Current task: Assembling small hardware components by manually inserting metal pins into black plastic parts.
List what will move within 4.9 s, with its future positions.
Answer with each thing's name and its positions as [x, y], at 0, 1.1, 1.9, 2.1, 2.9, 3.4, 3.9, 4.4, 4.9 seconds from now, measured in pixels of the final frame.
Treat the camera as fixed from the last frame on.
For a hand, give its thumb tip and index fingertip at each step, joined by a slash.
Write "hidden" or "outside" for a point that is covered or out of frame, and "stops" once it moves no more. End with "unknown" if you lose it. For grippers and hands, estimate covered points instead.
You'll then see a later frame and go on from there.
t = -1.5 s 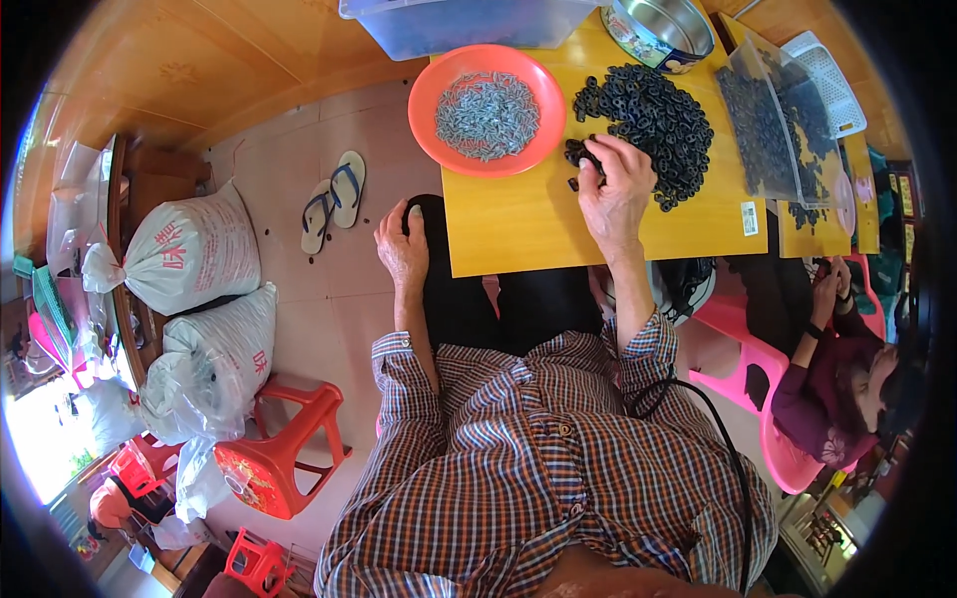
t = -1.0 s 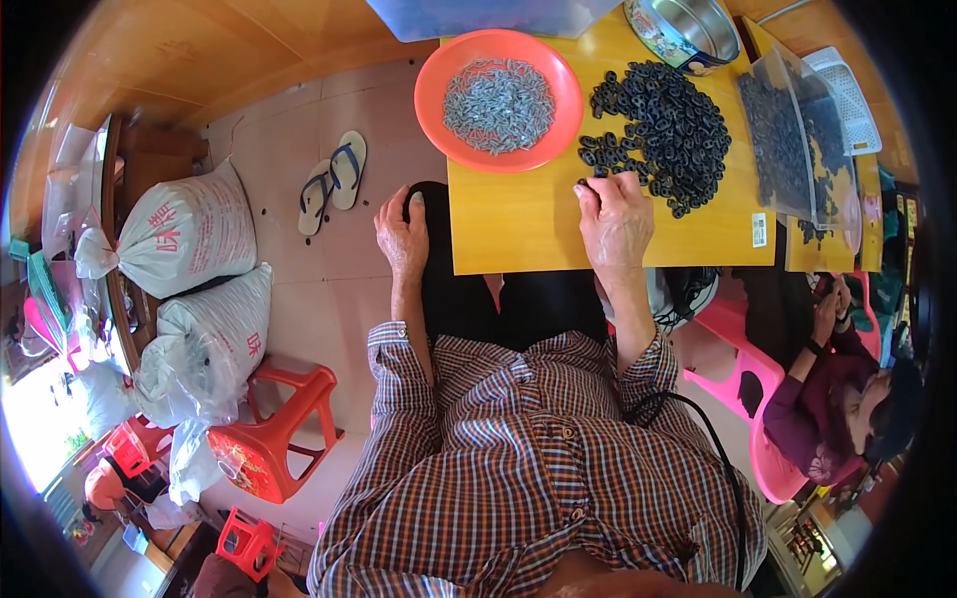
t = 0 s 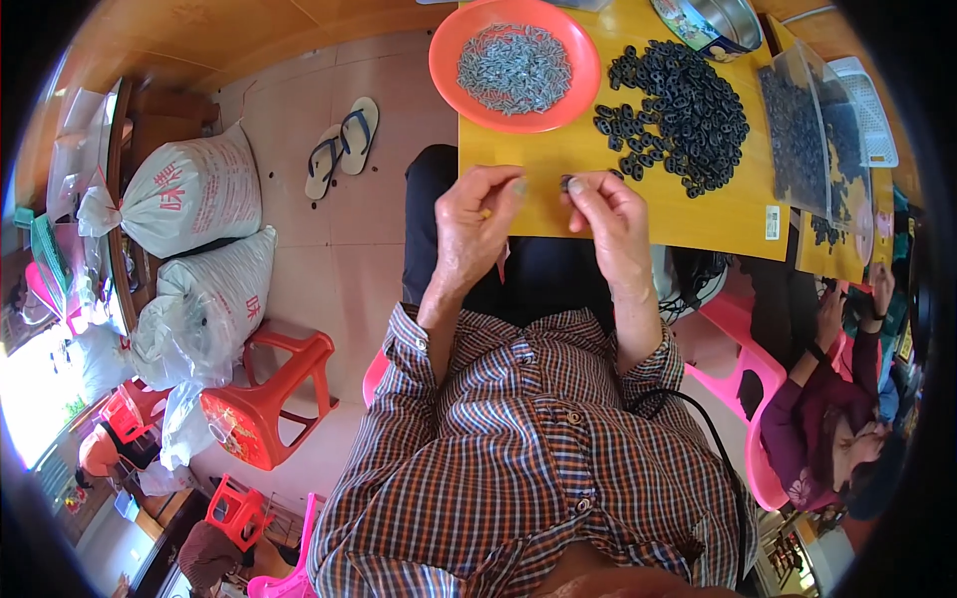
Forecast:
small black oval plastic part: [568, 182] [558, 186] [569, 192] [576, 190] [578, 199] [581, 198] [606, 207] [656, 216] [640, 202]
left hand: [512, 184]/[514, 173] [534, 177]/[549, 195] [559, 192]/[560, 198] [560, 187]/[567, 194] [570, 198]/[571, 201] [573, 200]/[573, 199] [587, 201]/[580, 199] [589, 191]/[587, 185] [601, 160]/[611, 144]
right hand: [578, 183]/[569, 188] [565, 191]/[567, 192] [577, 201]/[572, 211] [586, 198]/[579, 209] [585, 205]/[579, 208] [587, 206]/[583, 208] [611, 211]/[609, 214] [658, 219]/[656, 224] [647, 205]/[641, 210]

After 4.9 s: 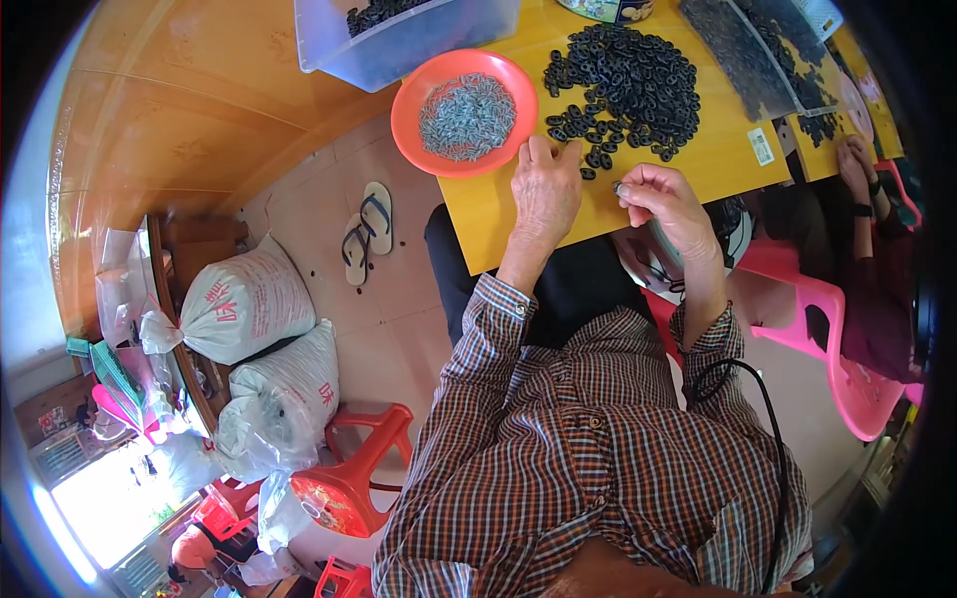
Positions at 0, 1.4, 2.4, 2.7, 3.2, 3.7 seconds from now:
left hand: [572, 165]/[574, 147] [557, 162]/[559, 145] [573, 147]/[577, 110] [567, 155]/[577, 121] [556, 177]/[556, 159] [568, 179]/[565, 167]

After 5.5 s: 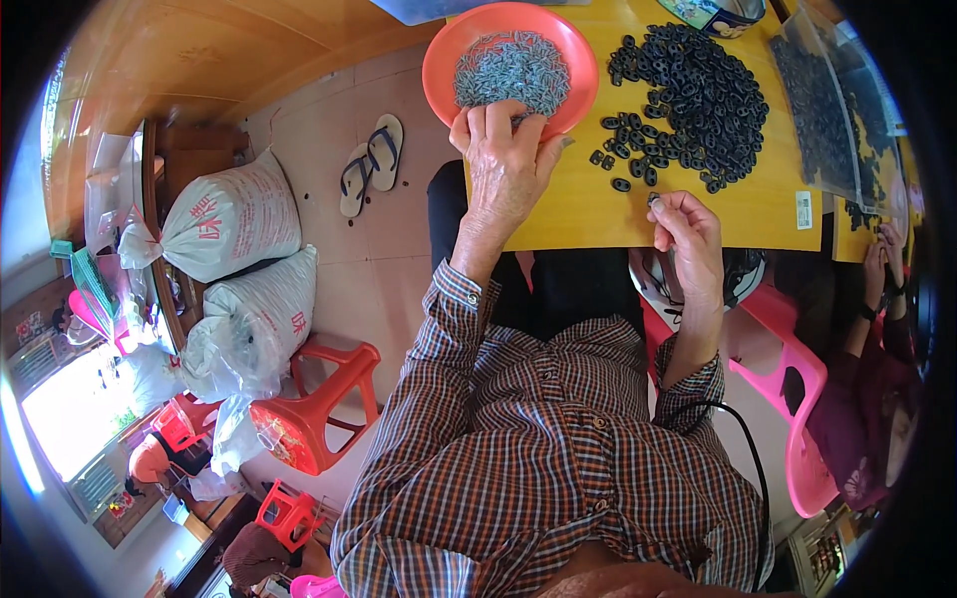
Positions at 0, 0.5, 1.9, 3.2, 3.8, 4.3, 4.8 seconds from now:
left hand: [558, 143]/[543, 123] [562, 142]/[542, 117] [560, 142]/[546, 124] [545, 137]/[543, 119] [500, 134]/[504, 120] [564, 146]/[543, 125] [561, 147]/[542, 126]

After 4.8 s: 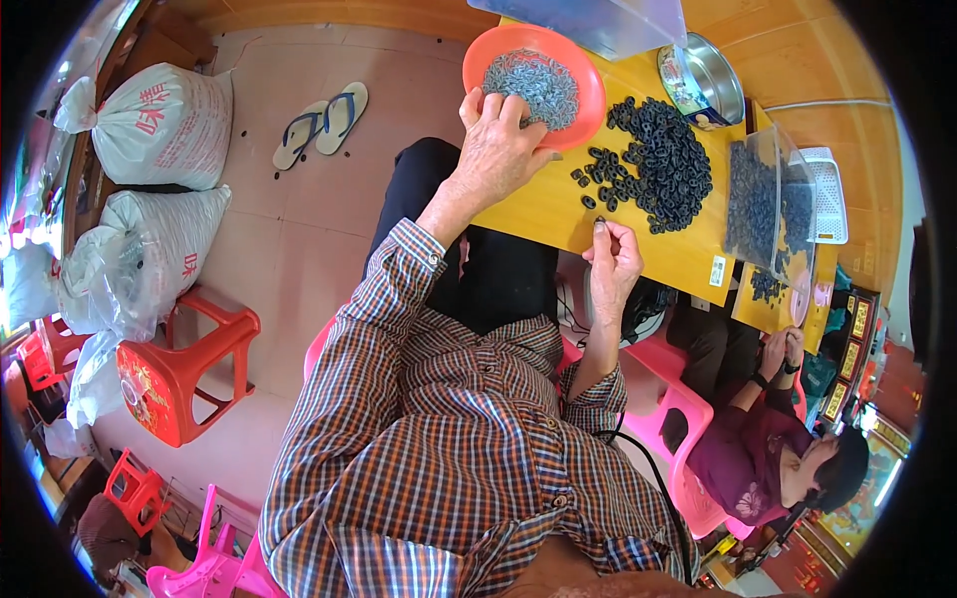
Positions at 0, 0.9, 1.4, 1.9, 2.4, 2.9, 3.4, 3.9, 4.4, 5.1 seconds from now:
small black oval plastic part: [600, 221] [608, 219] [595, 215] [580, 176] [572, 179] [562, 177] [559, 189] [564, 175] [563, 180] [558, 182]
left hand: [551, 156]/[543, 133] [513, 139]/[523, 134] [534, 115]/[541, 108] [544, 143]/[551, 133] [544, 179]/[554, 170] [540, 181]/[552, 172] [536, 176]/[543, 166] [541, 182]/[546, 176] [527, 174]/[531, 162] [534, 150]/[519, 122]
right hand: [601, 226]/[601, 226] [608, 222]/[606, 223] [597, 219]/[595, 220] [583, 184]/[580, 182] [572, 185]/[570, 182] [563, 185]/[563, 181] [561, 194]/[561, 196] [565, 183]/[564, 180] [564, 187]/[562, 188] [560, 188]/[560, 189]

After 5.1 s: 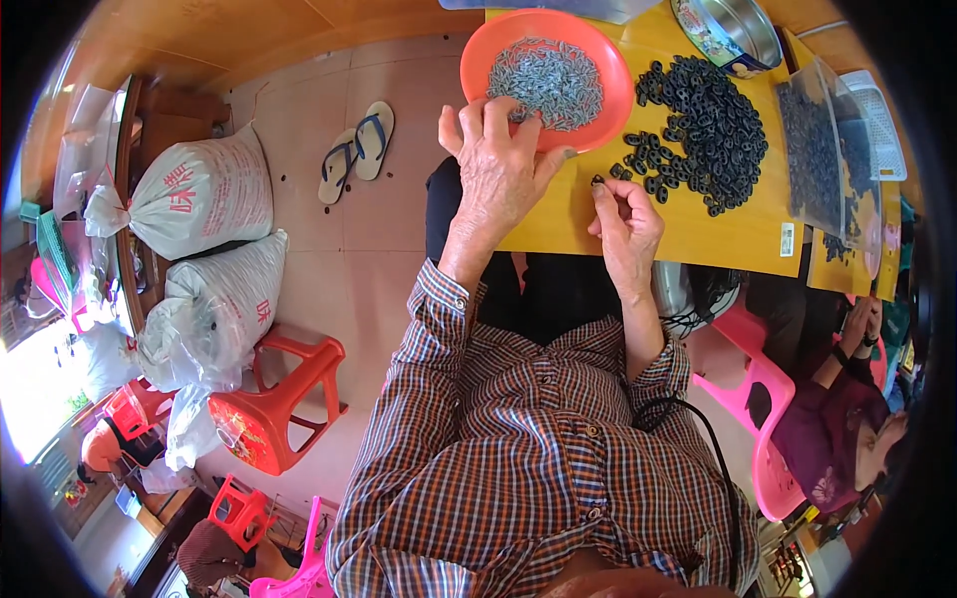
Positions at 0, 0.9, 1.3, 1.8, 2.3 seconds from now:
left hand: [562, 154]/[537, 127] [568, 159]/[553, 134] [574, 160]/[562, 133] [569, 157]/[557, 136] [561, 151]/[558, 141]

